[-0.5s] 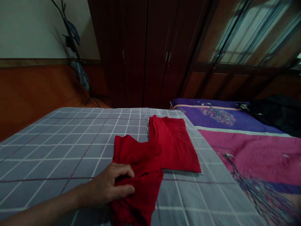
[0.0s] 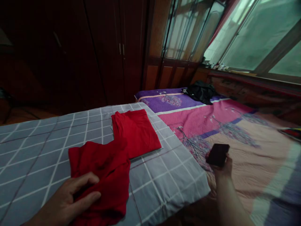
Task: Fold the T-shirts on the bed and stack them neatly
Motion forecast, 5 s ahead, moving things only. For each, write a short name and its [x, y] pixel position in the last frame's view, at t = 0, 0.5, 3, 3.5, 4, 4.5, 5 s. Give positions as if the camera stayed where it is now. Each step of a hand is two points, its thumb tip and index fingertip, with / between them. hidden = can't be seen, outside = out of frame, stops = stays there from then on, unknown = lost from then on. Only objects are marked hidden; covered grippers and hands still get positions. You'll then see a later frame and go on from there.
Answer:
red T-shirt with white print: [101, 176] [96, 177] [69, 194] [33, 199] outside hidden [18, 192]
black smartphone: [218, 155] [203, 146] hidden hidden hidden hidden hidden
left hand: [101, 192]/[97, 190] [93, 194]/[92, 191] [38, 200]/[38, 202] outside unknown
right hand: [225, 153]/[215, 149] [197, 144]/[207, 147] unknown

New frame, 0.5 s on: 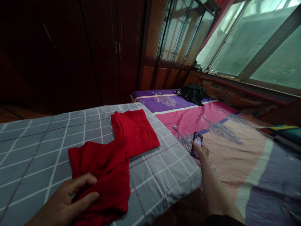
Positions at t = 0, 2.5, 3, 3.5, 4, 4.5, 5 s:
red T-shirt with white print: [101, 176] [76, 193] [43, 199] outside hidden [13, 196] outside
left hand: [99, 191]/[97, 189] [46, 200]/[44, 202] outside unknown

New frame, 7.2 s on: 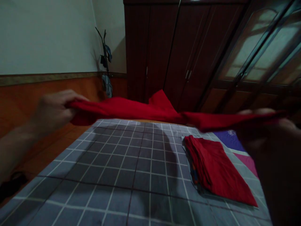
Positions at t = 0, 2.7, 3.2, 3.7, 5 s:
red T-shirt with white print: [158, 112] [141, 173] [140, 176] [136, 176] [133, 169]
left hand: [80, 106]/[87, 102] [77, 168]/[79, 172] outside outside [154, 213]/[167, 195]

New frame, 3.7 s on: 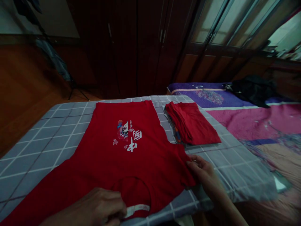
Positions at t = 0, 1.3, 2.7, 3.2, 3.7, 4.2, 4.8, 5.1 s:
red T-shirt with white print: [120, 157] [114, 151] [117, 149] [117, 151] [117, 151] [117, 150] [122, 157] [118, 157]
left hand: [118, 221]/outside [145, 181]/[155, 162] [145, 195]/[157, 198] [148, 193]/[163, 185] [147, 200]/[164, 195] [148, 203]/[165, 197] [149, 210]/[159, 197] [67, 162]/[76, 150]
right hand: [185, 161]/[185, 160] [172, 187]/[173, 172] [182, 184]/[179, 181] [181, 182]/[180, 178] [187, 187]/[179, 173] [165, 172]/[160, 157] [155, 154]/[158, 136] [136, 168]/[133, 145]

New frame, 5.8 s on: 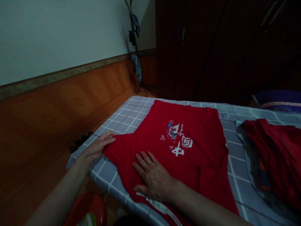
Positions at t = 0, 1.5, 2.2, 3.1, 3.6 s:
red T-shirt with white print: [174, 154] [174, 155] [177, 156] [171, 154] [168, 159]
left hand: [116, 141]/[115, 136] [119, 140]/[116, 138] [140, 165]/[143, 163] [137, 168]/[145, 156] [118, 181]/[139, 178]
right hand: [132, 192]/[133, 164] [135, 186]/[134, 161] [149, 163]/[144, 151] [173, 176]/[165, 160] unknown

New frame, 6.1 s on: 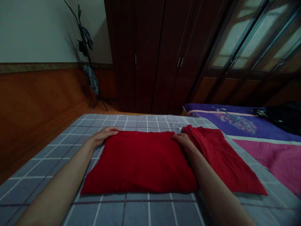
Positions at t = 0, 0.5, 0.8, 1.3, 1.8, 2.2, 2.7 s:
red T-shirt with white print: [143, 162] [143, 164] [144, 163] [141, 162] [141, 163] [137, 159] [136, 158]
left hand: [120, 135]/[121, 132] [118, 133]/[118, 130] [119, 132]/[119, 129] [130, 141]/[132, 135] [140, 156]/[145, 139] [162, 188]/[168, 172] [162, 188]/[168, 172]

